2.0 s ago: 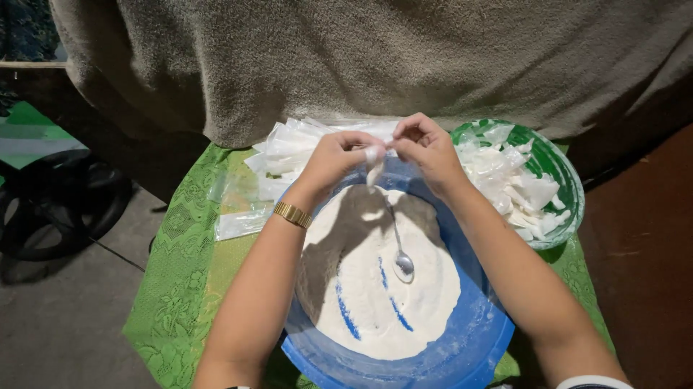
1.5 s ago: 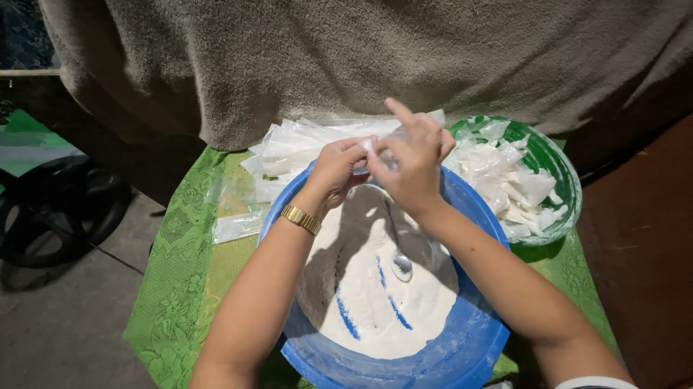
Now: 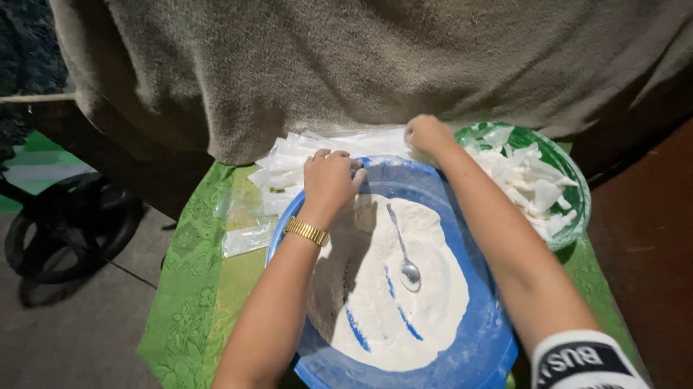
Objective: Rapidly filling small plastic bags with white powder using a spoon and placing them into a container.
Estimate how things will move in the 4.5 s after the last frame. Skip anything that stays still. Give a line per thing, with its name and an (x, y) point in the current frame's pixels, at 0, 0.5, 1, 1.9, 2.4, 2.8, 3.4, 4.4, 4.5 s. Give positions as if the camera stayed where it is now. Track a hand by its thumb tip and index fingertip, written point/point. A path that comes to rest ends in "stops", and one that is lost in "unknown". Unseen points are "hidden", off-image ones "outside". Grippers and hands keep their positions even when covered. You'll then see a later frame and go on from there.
metal spoon: (404, 250) (404, 250) (404, 250) (404, 250) (404, 250) (404, 250) (404, 250) (377, 214) (391, 190)
small clear plastic bag: hidden hidden hidden (417, 131) (421, 128) (395, 132) (385, 176) (347, 188) (339, 201)
left hand: (362, 172)/(360, 165) (362, 172)/(360, 168) (360, 169)/(356, 166) (363, 169)/(358, 169) (361, 172)/(357, 171) (383, 167)/(366, 123) (395, 157)/(394, 154) (363, 144)/(367, 151) (363, 145)/(358, 153)
right hand: (408, 135)/(405, 139) (408, 114)/(409, 114) (409, 144)/(405, 141) (430, 125)/(421, 118) (431, 109)/(434, 114) (396, 138)/(396, 122) (377, 218)/(393, 211) (392, 169)/(391, 173) (418, 149)/(411, 154)

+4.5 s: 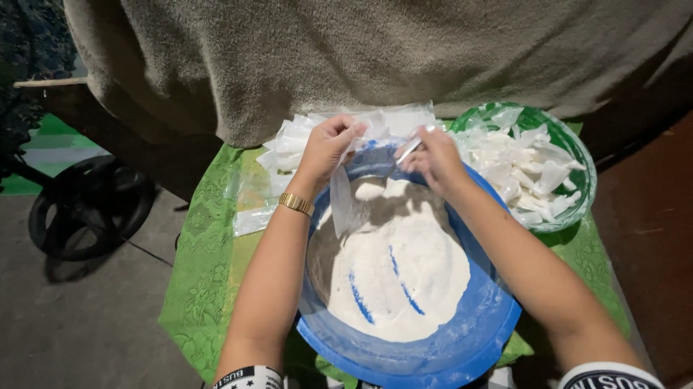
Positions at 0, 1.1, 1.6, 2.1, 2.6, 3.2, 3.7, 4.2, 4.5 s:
metal spoon: (393, 168) (457, 111) (449, 113) (424, 117) (413, 207) (407, 229) stops
small clear plastic bag: (342, 178) (347, 175) (346, 178) (364, 178) (364, 170) (382, 154) (429, 112) (369, 153) (392, 156)
left hand: (366, 123)/(361, 131) (384, 136)/(385, 138) (384, 139)/(385, 145) (401, 163)/(397, 134) (391, 147)/(383, 125) (414, 161)/(398, 107) (402, 155)/(398, 164) (384, 136)/(383, 134) (395, 142)/(391, 138)
right hand: (421, 127)/(414, 132) (530, 77)/(500, 79) (516, 78)/(489, 82) (469, 100)/(449, 102) (398, 164)/(402, 163) (403, 118)/(403, 114) (413, 138)/(414, 112) (367, 180)/(378, 195) (407, 140)/(399, 134)

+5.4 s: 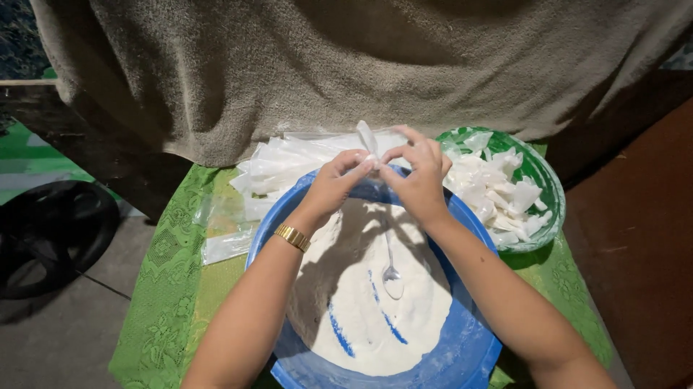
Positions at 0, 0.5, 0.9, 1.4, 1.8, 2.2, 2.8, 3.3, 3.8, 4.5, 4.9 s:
metal spoon: (390, 254) (390, 254) (390, 254) (390, 254) (390, 254) (390, 254) (390, 254) (386, 249) (384, 246) (390, 201) (382, 197)
small clear plastic bag: (370, 153) (385, 163) (535, 187) hidden hidden hidden hidden hidden hidden hidden hidden
small clear plastic bag: hidden hidden hidden hidden (355, 124) (354, 156) (427, 97) (332, 205) (325, 221) (312, 208) (314, 209)
left hand: (376, 159)/(374, 166) (386, 180)/(377, 169) (364, 194)/(361, 168) (364, 193)/(361, 169) (373, 173)/(376, 167) (327, 134)/(348, 164) (343, 136)/(375, 169) (347, 146)/(343, 150) (341, 153)/(346, 164) (340, 146)/(341, 150) (350, 156)/(345, 169)
right hand: (378, 169)/(382, 164) (414, 150)/(413, 152) (450, 118)/(457, 114) (406, 136)/(417, 140) (398, 105)/(400, 106) (363, 165)/(365, 165) (455, 53)/(457, 58) (323, 279)/(325, 275) (377, 216)/(386, 216) (385, 154)/(385, 168) (388, 160)/(381, 163)

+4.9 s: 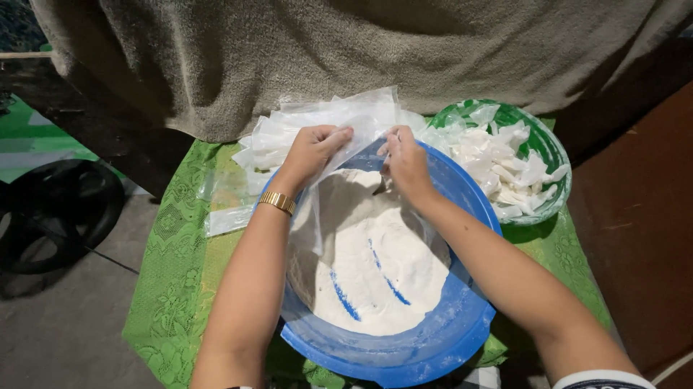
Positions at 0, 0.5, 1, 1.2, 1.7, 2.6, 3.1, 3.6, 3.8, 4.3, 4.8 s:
metal spoon: (386, 173) (393, 148) (438, 122) (435, 125) (426, 133) (413, 132) (427, 160) (391, 226) stops
small clear plastic bag: (316, 186) (319, 184) (331, 184) (331, 185) (335, 187) (337, 186) (341, 169) (356, 155) (363, 151) (369, 154) (382, 151)
left hand: (353, 131)/(348, 145) (344, 125)/(337, 155) (360, 138)/(338, 173) (361, 140)/(342, 174) (364, 145)/(346, 178) (366, 149)/(352, 179) (350, 125)/(352, 137) (363, 126)/(369, 130) (365, 129)/(372, 129) (377, 142)/(377, 121) (410, 186)/(403, 162)
right hand: (392, 136)/(384, 139) (434, 116)/(419, 116) (498, 93)/(480, 84) (492, 91)/(472, 85) (478, 93)/(458, 89) (473, 92)/(450, 87) (449, 99)/(438, 99) (398, 133)/(396, 108) (393, 140)/(394, 121) (406, 120)/(408, 114) (391, 133)/(391, 127)

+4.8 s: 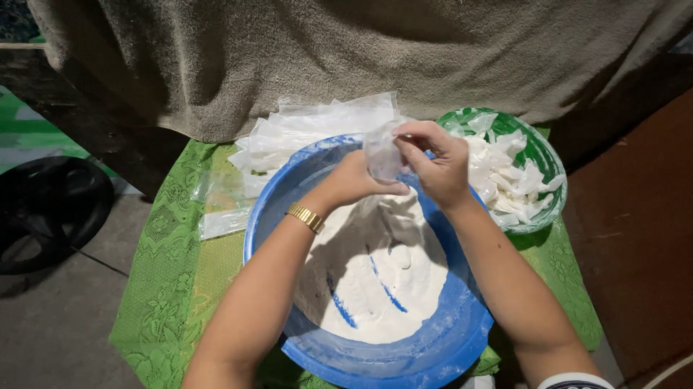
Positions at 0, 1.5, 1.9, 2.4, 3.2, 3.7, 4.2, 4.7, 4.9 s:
small clear plastic bag: (383, 157) (365, 174) (372, 162) (361, 154) (371, 146) (366, 145) (399, 138) (547, 186) (547, 186)
left hand: (409, 192)/(403, 168) (365, 136)/(362, 129) (377, 156)/(374, 151) (372, 147)/(371, 142) (368, 143)/(358, 117) (369, 162)/(354, 108) (385, 150)/(371, 106) (334, 149)/(327, 136) (326, 147)/(325, 141)
right hand: (392, 139)/(394, 133) (362, 174)/(350, 180) (382, 150)/(381, 130) (368, 152)/(376, 153) (376, 146)/(381, 144) (367, 154)/(372, 151) (416, 124)/(421, 127) (400, 146)/(403, 143) (382, 142)/(383, 140)

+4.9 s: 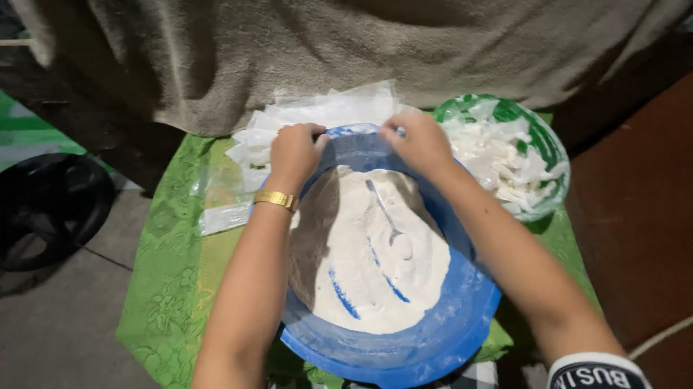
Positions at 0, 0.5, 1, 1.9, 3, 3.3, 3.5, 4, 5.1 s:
metal spoon: (389, 219) (389, 219) (389, 219) (394, 225) (383, 151) (436, 111) (447, 109) (415, 124) (405, 189)
small clear plastic bag: hidden (362, 100) (356, 77) (325, 154) (325, 150) (328, 160) (333, 163) (335, 176) (334, 159)
left hand: (326, 137)/(324, 130) (336, 141)/(334, 131) (353, 120)/(343, 141) (349, 118)/(342, 111) (338, 106)/(343, 125) (350, 121)/(351, 137) (363, 130)/(362, 143) (374, 140)/(372, 146) (322, 106)/(321, 102)
right hand: (383, 130)/(383, 129) (391, 90)/(398, 95) (395, 39)/(397, 40) (391, 192)/(395, 194) (410, 112)/(397, 117) (496, 74)/(469, 76) (518, 75)/(487, 74) (461, 84)/(443, 84) (387, 143)/(383, 148)

